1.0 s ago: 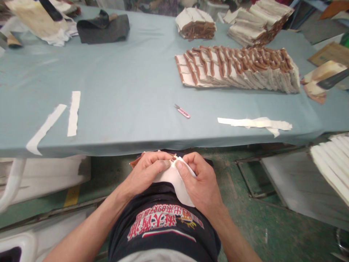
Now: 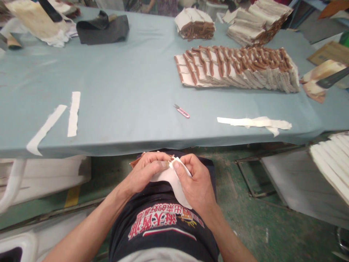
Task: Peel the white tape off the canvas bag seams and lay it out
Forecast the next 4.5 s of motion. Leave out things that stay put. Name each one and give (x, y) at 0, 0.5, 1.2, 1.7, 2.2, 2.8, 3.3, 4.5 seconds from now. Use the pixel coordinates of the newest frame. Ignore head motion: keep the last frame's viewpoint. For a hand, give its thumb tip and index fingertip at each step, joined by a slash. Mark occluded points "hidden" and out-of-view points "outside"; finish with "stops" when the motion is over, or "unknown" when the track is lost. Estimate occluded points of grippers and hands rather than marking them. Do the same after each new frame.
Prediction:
cream canvas bag with brown lining: (165, 175) (166, 177) (163, 171) (166, 182) (166, 187) (184, 207) (172, 191) (177, 189)
white tape strip: (182, 170) (180, 171) (181, 185) (179, 189) (183, 195) (201, 233) (186, 214) (187, 215)
left hand: (168, 166)/(173, 169) (172, 166)/(170, 174) (166, 175)/(170, 181) (172, 167)/(169, 177) (174, 158)/(168, 171) (204, 183)/(190, 196) (182, 170)/(171, 178) (176, 177)/(182, 180)
right hand: (175, 162)/(178, 169) (174, 163)/(179, 171) (173, 169)/(179, 174) (171, 169)/(179, 177) (179, 197)/(172, 210) (202, 198)/(190, 147) (169, 181)/(201, 179) (188, 172)/(202, 188)

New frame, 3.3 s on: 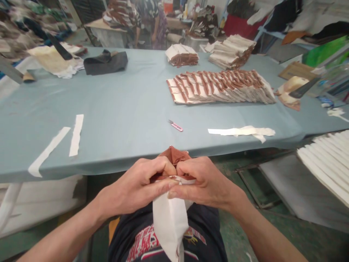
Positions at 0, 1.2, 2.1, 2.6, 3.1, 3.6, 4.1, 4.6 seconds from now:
cream canvas bag with brown lining: (167, 198) (171, 196) (172, 205) (168, 200) (175, 195) (158, 217) (214, 230) (193, 204)
white tape strip: (179, 218) (180, 220) (189, 226) (178, 224) (151, 236) (113, 252) hidden hidden
left hand: (175, 179)/(166, 186) (170, 186)/(176, 189) (179, 183)/(168, 196) (172, 173)/(163, 187) (177, 246)/(146, 259) (131, 210)/(110, 216) (203, 196)/(195, 193) (199, 183)/(191, 189)
right hand: (164, 190)/(192, 186) (179, 180)/(193, 194) (186, 191)/(202, 200) (181, 190)/(187, 201) (175, 248)/(191, 226) (201, 194)/(206, 203) (226, 190)/(236, 199) (204, 169)/(212, 177)

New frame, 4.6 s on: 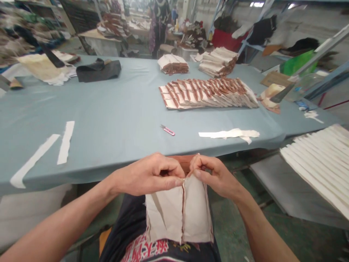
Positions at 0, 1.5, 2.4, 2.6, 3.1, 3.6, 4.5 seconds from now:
cream canvas bag with brown lining: (180, 204) (158, 207) (161, 206) (162, 206) (170, 203) (175, 202) (164, 210)
left hand: (184, 183)/(178, 189) (168, 186)/(161, 189) (157, 177)/(159, 183) (159, 179)/(158, 186) (156, 176)/(166, 187) (156, 174)/(166, 182) (174, 183)/(154, 185)
right hand: (191, 171)/(199, 177) (172, 181)/(177, 189) (170, 177)/(171, 182) (170, 179)/(167, 181) (173, 189)/(184, 191) (175, 184)/(181, 187) (170, 179)/(176, 189)

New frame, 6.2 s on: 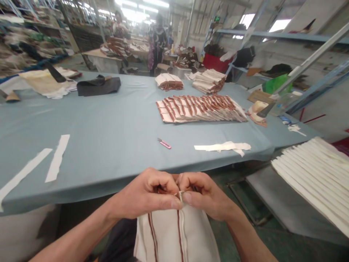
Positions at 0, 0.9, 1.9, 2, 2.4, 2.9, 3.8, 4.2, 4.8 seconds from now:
cream canvas bag with brown lining: (176, 227) (170, 237) (170, 232) (170, 233) (168, 234) (170, 211) (179, 229) (176, 232) (180, 222)
left hand: (182, 205)/(170, 205) (162, 201)/(158, 210) (164, 203)/(159, 212) (164, 202)/(157, 211) (165, 205)/(160, 213) (159, 213)/(148, 216) (152, 214)/(166, 198) (177, 210)/(170, 212) (182, 200)/(175, 212)
right hand: (180, 199)/(190, 199) (165, 204)/(176, 208) (176, 202)/(175, 213) (176, 200)/(176, 213) (173, 200)/(173, 211) (183, 206)/(176, 214) (181, 199)/(192, 207) (177, 196)/(188, 206) (177, 207)/(187, 204)

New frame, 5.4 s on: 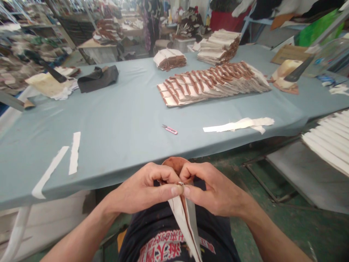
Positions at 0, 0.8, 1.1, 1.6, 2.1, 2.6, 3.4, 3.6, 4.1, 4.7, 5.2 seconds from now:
cream canvas bag with brown lining: (183, 207) (176, 200) (167, 193) (147, 200) (115, 208) (116, 197) (101, 213) (89, 214) (147, 201) (175, 205) (159, 210)
long white tape strip: (50, 170) (50, 170) (50, 170) (50, 170) (50, 170) (48, 181) (53, 161) (94, 160) (167, 164) (182, 169) (176, 186)
left hand: (183, 191)/(178, 199) (169, 179)/(161, 186) (165, 178)/(152, 186) (135, 180)/(133, 194) (107, 200)/(107, 215) (112, 199)/(117, 210) (92, 205)/(97, 215) (84, 192)/(97, 185) (164, 170)/(170, 177) (184, 176)/(174, 191) (149, 176)/(148, 196)
right hand: (181, 187)/(189, 191) (177, 171)/(181, 180) (171, 173)/(177, 180) (148, 183)/(143, 183) (101, 187)/(103, 187) (55, 166)/(69, 159) (79, 157)/(81, 157) (120, 159)/(112, 162) (181, 177)/(174, 180) (183, 171)/(181, 171) (176, 177)/(178, 187)

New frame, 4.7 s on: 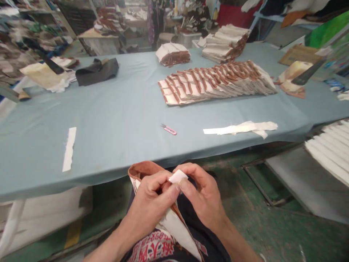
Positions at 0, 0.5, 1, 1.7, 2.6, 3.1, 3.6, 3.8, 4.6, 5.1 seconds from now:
cream canvas bag with brown lining: (168, 217) (152, 218) (150, 193) (145, 196) (150, 195) (155, 187) (146, 202) (154, 218) (151, 234) (154, 219)
long white tape strip: (178, 178) (171, 192) (160, 198) (151, 182) (164, 179) (164, 180) (158, 198) (166, 218) (161, 248) (157, 239)
left hand: (180, 184)/(168, 200) (143, 182)/(141, 202) (144, 172)/(149, 192) (148, 175)/(144, 194) (160, 185)/(162, 183) (159, 180)/(165, 183) (153, 183)/(153, 190) (150, 187)/(152, 193) (142, 201)/(146, 207) (148, 195)/(159, 202)
right hand: (179, 180)/(177, 178) (172, 183)/(173, 192) (163, 187)/(170, 204) (159, 177)/(162, 187) (163, 173)/(168, 180) (165, 172)/(170, 180) (158, 176)/(161, 181) (156, 179)/(160, 174) (161, 194)/(168, 204) (160, 197)/(167, 198)

